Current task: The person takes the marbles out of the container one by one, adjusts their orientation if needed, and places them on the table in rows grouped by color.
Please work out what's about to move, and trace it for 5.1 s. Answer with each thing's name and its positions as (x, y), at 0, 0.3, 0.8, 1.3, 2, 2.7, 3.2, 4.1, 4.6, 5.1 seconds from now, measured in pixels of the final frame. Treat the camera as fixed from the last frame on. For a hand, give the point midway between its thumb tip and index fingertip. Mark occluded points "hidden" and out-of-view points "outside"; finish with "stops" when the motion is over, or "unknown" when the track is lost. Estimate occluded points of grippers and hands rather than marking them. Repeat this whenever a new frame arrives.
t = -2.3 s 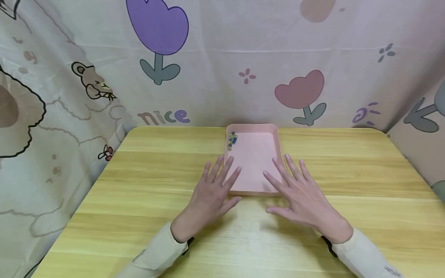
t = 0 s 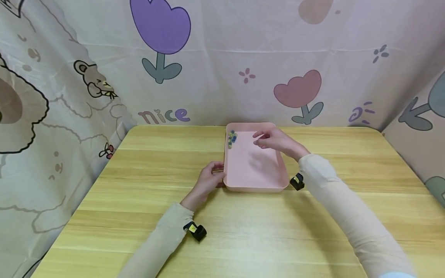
yellow glass marble: (229, 148) (229, 148) (229, 148) (229, 148) (231, 147) (230, 147) (231, 142) (239, 131) (246, 135) (243, 147)
right hand: (250, 140) (243, 138) (237, 138) (230, 143) (227, 149) (227, 149) (229, 143) (235, 130) (242, 136) (240, 148)

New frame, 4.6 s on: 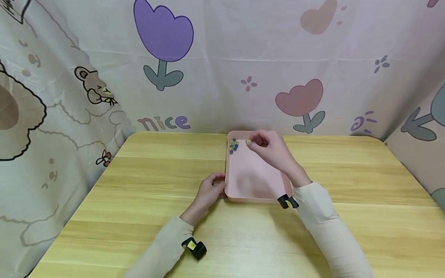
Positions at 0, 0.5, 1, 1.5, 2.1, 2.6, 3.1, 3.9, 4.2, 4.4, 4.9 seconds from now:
yellow glass marble: (248, 143) (246, 155) (251, 155) (252, 158) (251, 166) (246, 174) (247, 183) (236, 197) (235, 201) (234, 208) (233, 216)
right hand: (245, 143) (242, 156) (247, 157) (248, 160) (246, 169) (243, 176) (243, 186) (232, 201) (230, 206) (230, 212) (229, 221)

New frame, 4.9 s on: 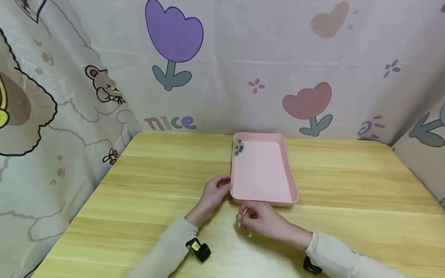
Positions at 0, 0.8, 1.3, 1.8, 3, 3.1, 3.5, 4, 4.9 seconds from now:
right hand: (236, 223) (232, 222) (231, 224) (231, 223) (232, 223) (232, 223) (234, 223) (243, 211) (268, 177)

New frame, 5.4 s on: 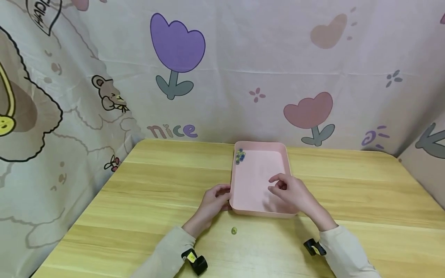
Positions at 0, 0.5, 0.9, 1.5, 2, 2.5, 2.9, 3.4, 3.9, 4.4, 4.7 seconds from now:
right hand: (266, 187) (261, 180) (253, 161) (243, 155) (237, 158) (235, 159) (234, 159) (233, 160) (233, 159) (238, 157) (242, 155)

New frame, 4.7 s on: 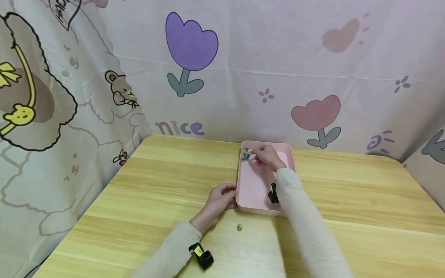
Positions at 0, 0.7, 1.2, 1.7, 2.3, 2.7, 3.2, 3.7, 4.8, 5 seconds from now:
yellow glass marble: (251, 152) (255, 155) (259, 159) (267, 167) (269, 179) (266, 183) (271, 192) (266, 200) (261, 214) (261, 218)
right hand: (249, 154) (253, 157) (255, 161) (263, 169) (265, 181) (262, 186) (267, 195) (261, 202) (259, 218) (257, 222)

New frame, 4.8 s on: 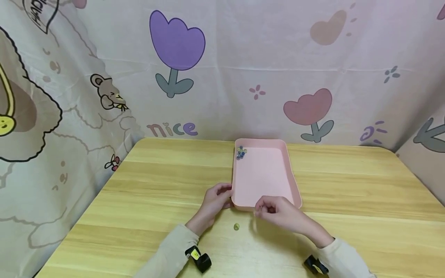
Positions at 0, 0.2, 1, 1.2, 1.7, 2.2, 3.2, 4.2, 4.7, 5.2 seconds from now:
yellow glass marble: (257, 213) (256, 217) (258, 225) (255, 227) (252, 228) stops
right hand: (254, 217) (253, 221) (256, 230) (253, 233) (249, 233) (247, 231) (245, 233) (247, 234) (253, 237) (257, 236)

